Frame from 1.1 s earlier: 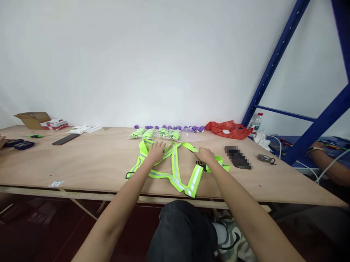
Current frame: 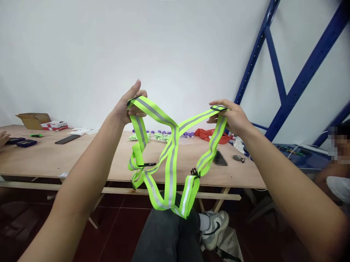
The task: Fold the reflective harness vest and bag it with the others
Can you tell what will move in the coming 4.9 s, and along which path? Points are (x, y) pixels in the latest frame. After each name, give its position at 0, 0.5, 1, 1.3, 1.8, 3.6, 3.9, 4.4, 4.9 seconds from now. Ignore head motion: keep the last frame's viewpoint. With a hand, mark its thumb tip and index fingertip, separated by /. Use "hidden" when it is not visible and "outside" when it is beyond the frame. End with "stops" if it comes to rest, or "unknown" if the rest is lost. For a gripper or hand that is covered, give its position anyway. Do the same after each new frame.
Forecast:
neon green reflective harness vest: (173, 156) (190, 180) (192, 182) (187, 186) (183, 175) (183, 171) (181, 165) (182, 166) (181, 172)
left hand: (141, 80)/(146, 103) (146, 135)/(147, 126) (147, 149)/(151, 143) (146, 151)/(144, 147) (151, 139)/(150, 135) (145, 133)/(136, 140) (150, 131)/(139, 132) (149, 129)/(139, 130) (146, 132)/(140, 131)
right hand: (211, 110)/(211, 106) (236, 133)/(231, 132) (245, 137)/(233, 138) (246, 142)/(230, 142) (223, 145)/(230, 143) unknown

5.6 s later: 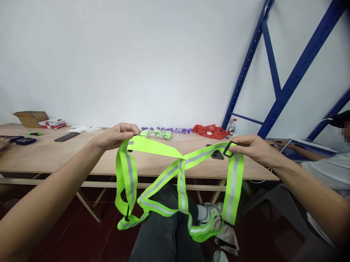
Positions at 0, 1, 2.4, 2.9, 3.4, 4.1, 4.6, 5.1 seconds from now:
neon green reflective harness vest: (180, 182) (180, 179) (171, 175) (175, 167) (177, 147) (177, 151) (177, 141) (175, 133)
left hand: (136, 135)/(138, 136) (139, 145)/(141, 145) (188, 121)/(199, 121) (198, 135)/(188, 147) (192, 105)/(192, 106) (183, 105)/(179, 113) (168, 81)/(170, 85) (158, 67)/(160, 73)
right hand: (226, 148)/(226, 154) (225, 163)/(218, 149) (189, 139)/(182, 116) (188, 122)/(192, 116) (182, 109)/(184, 102) (189, 111)/(191, 110) (203, 137)/(208, 138) (208, 120)/(219, 123)

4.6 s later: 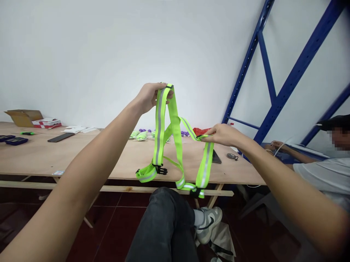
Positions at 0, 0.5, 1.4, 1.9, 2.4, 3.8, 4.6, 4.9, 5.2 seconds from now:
neon green reflective harness vest: (175, 144) (174, 137) (167, 142) (167, 139) (168, 137) (166, 138) (166, 157) stops
left hand: (168, 85)/(169, 89) (158, 71)/(160, 77) (141, 73)/(143, 78) (133, 78)/(136, 82) (140, 87)/(144, 91) (143, 102)/(141, 109) (161, 136)/(159, 129) (160, 138)/(163, 135) (144, 170)/(147, 162)
right hand: (201, 141)/(206, 142) (206, 125)/(217, 128) (196, 137)/(196, 130) (205, 123)/(196, 118) (202, 114)/(210, 114) (194, 116)/(198, 120) (174, 141)/(174, 142) (177, 140)/(178, 138) (190, 162)/(194, 168)

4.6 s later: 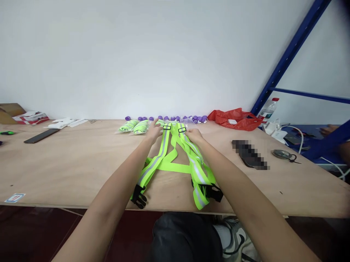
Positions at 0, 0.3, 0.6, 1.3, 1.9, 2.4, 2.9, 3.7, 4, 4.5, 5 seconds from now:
neon green reflective harness vest: (175, 159) (174, 160) (174, 160) (177, 161) (178, 161) (175, 162) (174, 162) (176, 162) (183, 162) (182, 161) (184, 159)
left hand: (164, 129)/(161, 118) (161, 137)/(166, 131) (135, 199)/(141, 182) (98, 168)/(102, 160) (118, 204)/(119, 176) (95, 178)/(102, 172) (72, 174)/(81, 168) (80, 156)/(88, 149) (170, 163)/(173, 162) (164, 163)/(168, 153) (183, 189)/(184, 172)
right hand: (184, 133)/(185, 134) (189, 132)/(192, 128) (219, 178)/(224, 186) (257, 174)/(264, 177) (256, 182)/(262, 176) (242, 173)/(248, 164) (133, 216)/(140, 187) (130, 215)/(128, 185) (126, 215)/(129, 186) (124, 212)/(129, 185) (128, 238)/(128, 208)

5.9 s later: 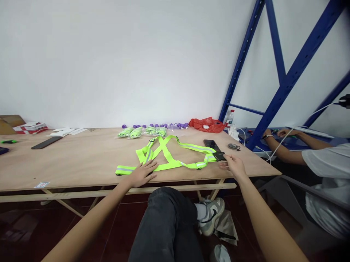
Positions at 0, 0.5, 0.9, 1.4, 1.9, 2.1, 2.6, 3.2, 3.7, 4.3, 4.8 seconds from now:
left hand: (156, 175)/(160, 164) (155, 173)/(160, 163) (168, 178)/(174, 171) (182, 186)/(185, 171) (172, 184)/(174, 172) (176, 183)/(176, 171) (178, 185)/(177, 171) (199, 184)/(199, 167) stops
right hand: (222, 154)/(224, 157) (213, 158)/(216, 160) (201, 174)/(197, 168) (197, 175)/(193, 174) (190, 164)/(188, 164) (188, 172)/(187, 171) (199, 167)/(197, 168) (195, 162)/(193, 164) (215, 159)/(214, 155) (216, 161)/(214, 150) (216, 147)/(211, 144)

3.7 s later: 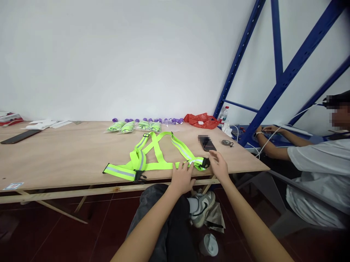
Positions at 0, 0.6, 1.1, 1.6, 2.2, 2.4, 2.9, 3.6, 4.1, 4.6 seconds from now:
left hand: (196, 179)/(195, 163) (195, 180)/(194, 165) (194, 179)/(194, 165) (195, 179)/(194, 164) (189, 173)/(190, 168) (188, 172)/(190, 169) (189, 180)/(187, 166) (143, 182)/(148, 175) (140, 184)/(142, 178) (151, 166)/(151, 156)
right hand: (210, 155)/(208, 151) (210, 158)/(209, 147) (211, 144)/(206, 140) (200, 148)/(193, 150) (207, 175)/(200, 169) (202, 177)/(192, 172) (194, 152)/(190, 146) (184, 169)/(179, 162) (186, 167)/(182, 159) (180, 159)/(180, 152)

